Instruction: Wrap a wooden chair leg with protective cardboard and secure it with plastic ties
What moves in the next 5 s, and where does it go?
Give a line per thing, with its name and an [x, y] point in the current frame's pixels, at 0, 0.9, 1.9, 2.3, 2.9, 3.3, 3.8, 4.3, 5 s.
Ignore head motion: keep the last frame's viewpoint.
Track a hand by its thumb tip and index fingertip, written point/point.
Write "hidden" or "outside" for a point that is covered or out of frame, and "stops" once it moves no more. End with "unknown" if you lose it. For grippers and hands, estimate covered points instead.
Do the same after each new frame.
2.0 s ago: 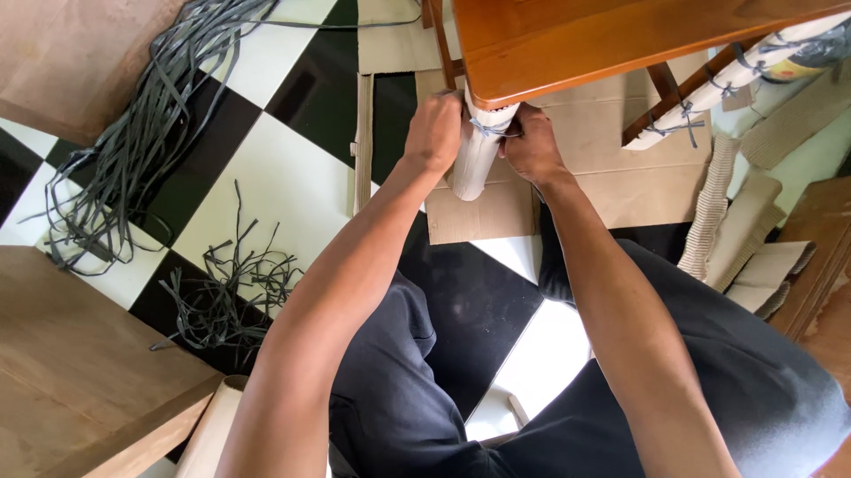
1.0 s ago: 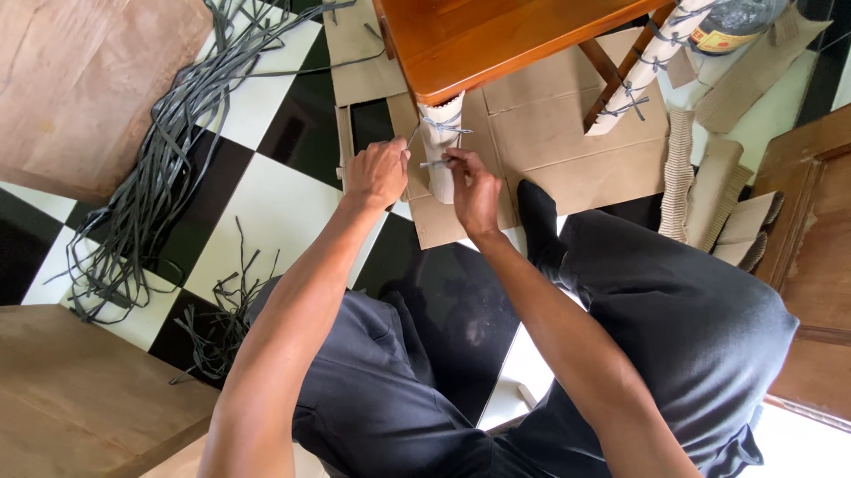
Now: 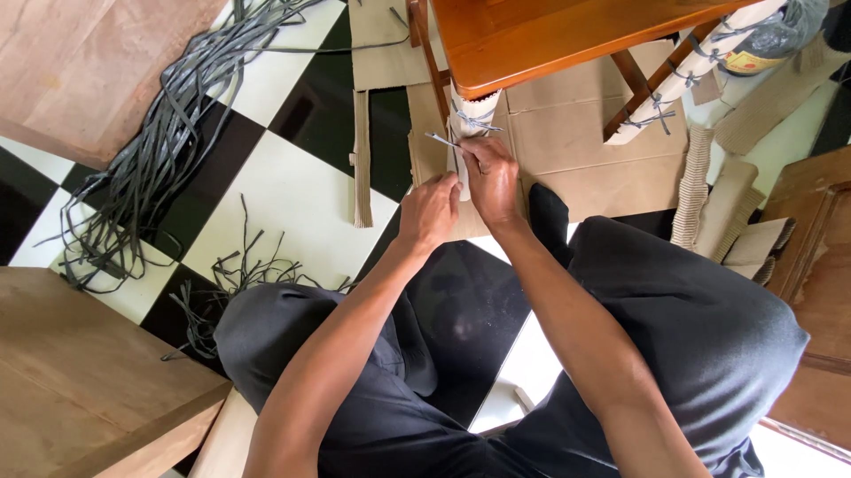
gray plastic tie: [448, 143] [452, 144] [464, 146] [463, 145] [462, 145] [463, 138] [461, 138] [466, 137] [470, 136]
left hand: [458, 186]/[458, 190] [440, 146]/[452, 136] [467, 140]/[462, 155] [462, 137]/[461, 152] [434, 136]/[437, 146] [423, 129]/[423, 137] [424, 123]/[421, 130] [444, 126]/[440, 127] [461, 134]/[458, 134]
right hand: [462, 150]/[456, 145] [457, 148]/[449, 148] [468, 155]/[458, 151] [463, 155]/[458, 147] [482, 146]/[477, 149] [496, 137]/[491, 143] [478, 140]/[471, 149] [485, 139]/[474, 146] [479, 145]/[468, 148]

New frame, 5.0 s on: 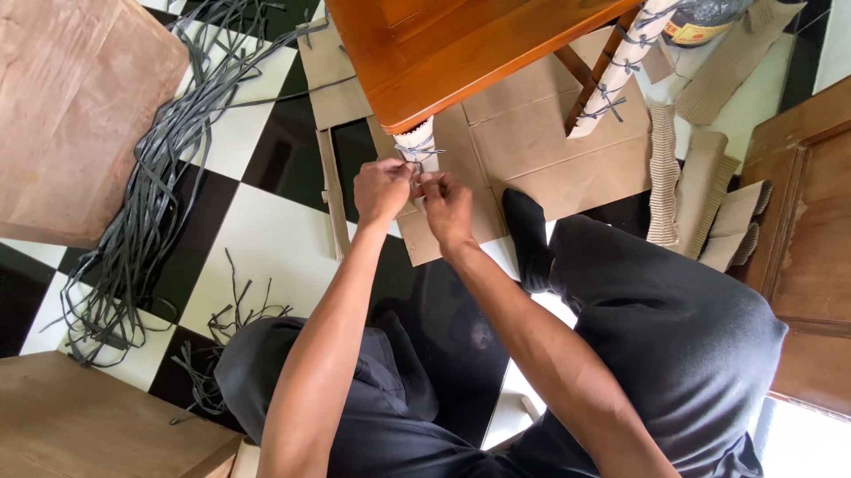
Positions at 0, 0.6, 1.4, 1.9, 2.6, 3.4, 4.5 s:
gray plastic tie: [419, 169] [421, 178] [424, 169] [420, 169] [423, 169] [416, 169] [388, 173]
left hand: [411, 167]/[410, 167] [409, 170]/[413, 180] [416, 167]/[412, 170] [414, 173]/[415, 165] [414, 169]/[414, 168] [396, 163]/[395, 161] [241, 398]/[231, 376]
right hand: [427, 178]/[417, 182] [411, 181]/[407, 188] [424, 173]/[416, 180] [423, 167]/[421, 179] [434, 165]/[424, 173] [434, 165]/[425, 174] [421, 149]/[378, 119]

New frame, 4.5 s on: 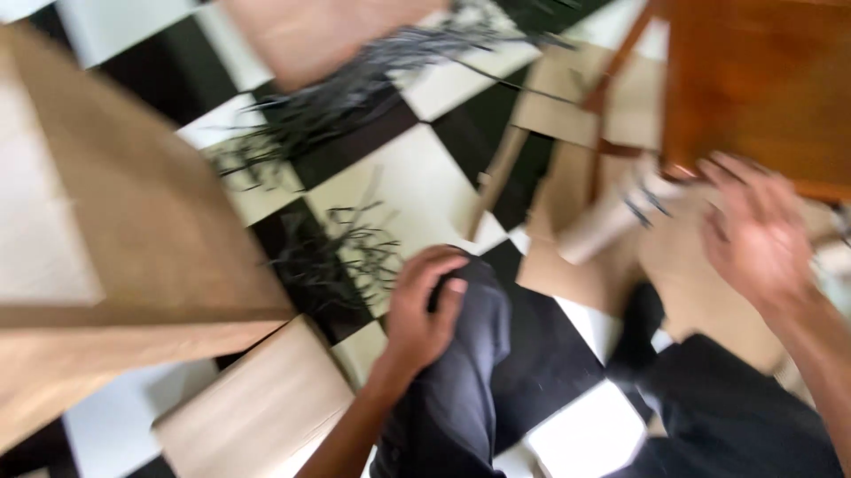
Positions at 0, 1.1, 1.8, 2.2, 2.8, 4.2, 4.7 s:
gray plastic tie: hidden hidden hidden hidden [376, 287] [321, 254] [269, 268]
left hand: [462, 283]/[465, 263] [388, 288]/[377, 277] [381, 303]/[377, 294] [402, 303]/[400, 300] [381, 287]/[378, 281] [278, 238]/[279, 222] [240, 261]/[256, 252]
right hand: [711, 210]/[709, 165] [517, 314]/[502, 268] [506, 321]/[490, 286] [504, 320]/[487, 286] [500, 319]/[484, 285] [501, 272]/[488, 248] [500, 268]/[488, 248]

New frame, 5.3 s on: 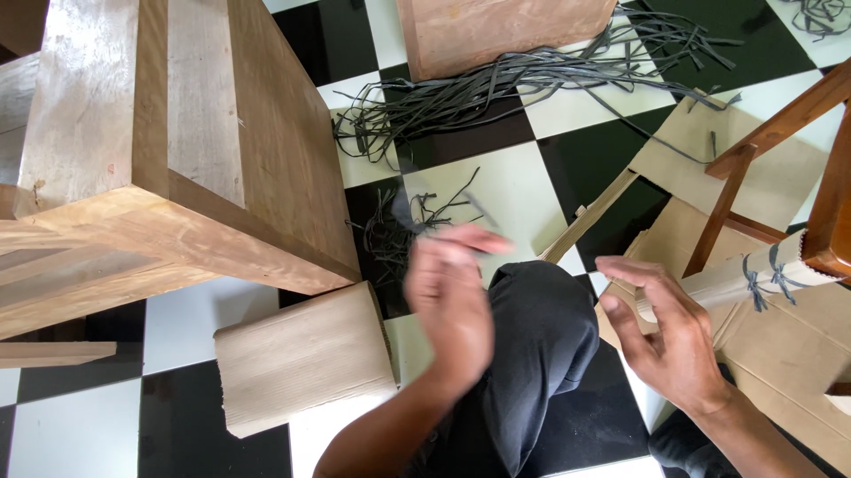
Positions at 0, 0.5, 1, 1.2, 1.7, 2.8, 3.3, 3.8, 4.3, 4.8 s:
gray plastic tie: [445, 226] [588, 281] [727, 373] [699, 341] [654, 334] [629, 294] [625, 287] [614, 281] [616, 282] [621, 288]
left hand: [467, 253]/[475, 247] [652, 262]/[674, 263] [682, 236]/[699, 233] [673, 256]/[685, 252] [691, 257]/[714, 233] [650, 267]/[651, 273] [658, 280]/[660, 284] [666, 286]/[670, 288] [669, 288]/[671, 289] [683, 281]/[680, 282]
right hand: [606, 304]/[610, 272] [652, 303]/[635, 300] [757, 356]/[745, 353] [733, 313]/[732, 306] [706, 315]/[709, 300] [725, 306]/[718, 311] [712, 296]/[710, 292] [704, 284]/[705, 279] [694, 283]/[696, 276] [694, 284]/[692, 276]

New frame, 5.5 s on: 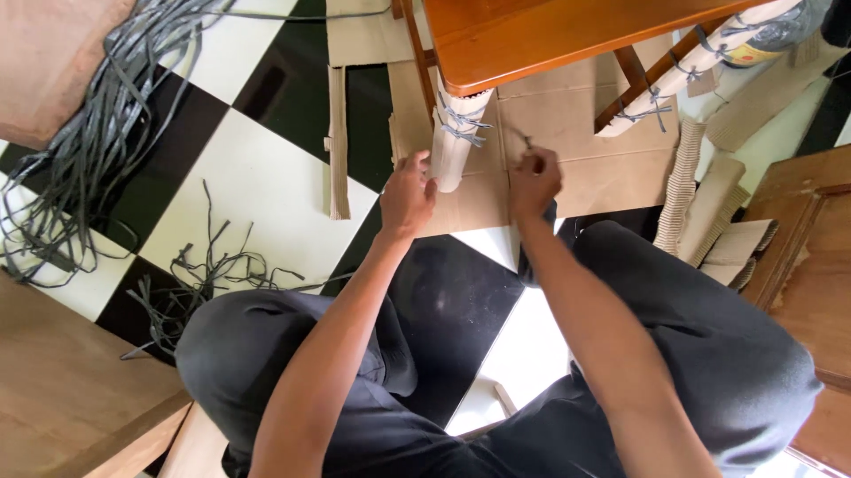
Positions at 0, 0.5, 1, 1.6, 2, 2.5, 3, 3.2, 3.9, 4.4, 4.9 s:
gray plastic tie: [527, 143] [566, 137] [572, 127] stops
gray plastic tie: hidden hidden hidden hidden [270, 306] [233, 312] [211, 193] [336, 204] [528, 107] [505, 128] [495, 155]
left hand: [434, 184]/[429, 157] [250, 268]/[243, 237] [293, 302]/[283, 293] [263, 295]/[251, 288] [279, 305]/[275, 298] [229, 310]/[222, 302] [277, 260]/[268, 256] [341, 233]/[332, 220] [439, 135]/[448, 121] [448, 137]/[450, 133] [449, 156]/[451, 157]
right hand: [527, 155]/[524, 154] [554, 146]/[572, 129] [492, 216]/[494, 208] [526, 187]/[527, 185] [497, 159]/[508, 141] [428, 190]/[426, 186] [296, 224]/[287, 221] [339, 199]/[333, 204] [516, 118]/[512, 111] [495, 129]/[489, 129] [507, 162]/[504, 162]

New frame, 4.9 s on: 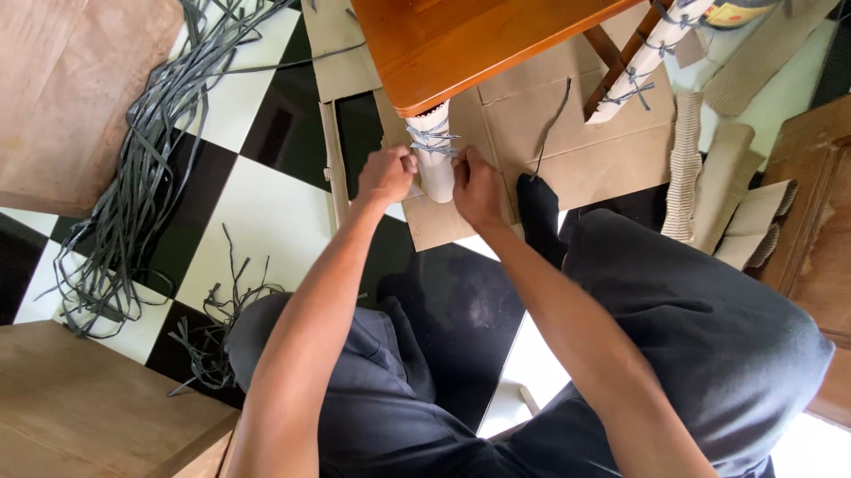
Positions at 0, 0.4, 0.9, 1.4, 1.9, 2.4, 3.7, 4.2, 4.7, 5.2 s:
gray plastic tie: [451, 158] [430, 174] [427, 174] [432, 174] [427, 167] [429, 165] [423, 174] [421, 162] [416, 167] [413, 164]
left hand: [409, 165]/[413, 166] [422, 166]/[420, 167] [429, 161]/[431, 165] [434, 166]/[433, 169] [426, 161]/[427, 165] [431, 167]/[431, 163] [415, 178]/[412, 176] [393, 165]/[390, 167] stops
right hand: [460, 163]/[458, 163] [445, 177]/[438, 179] [420, 185]/[413, 188] [423, 182]/[423, 185] [428, 180]/[422, 190] [435, 165]/[432, 173] [432, 165]/[430, 173] [458, 163]/[454, 169] [427, 171]/[428, 175] [430, 167]/[427, 172]

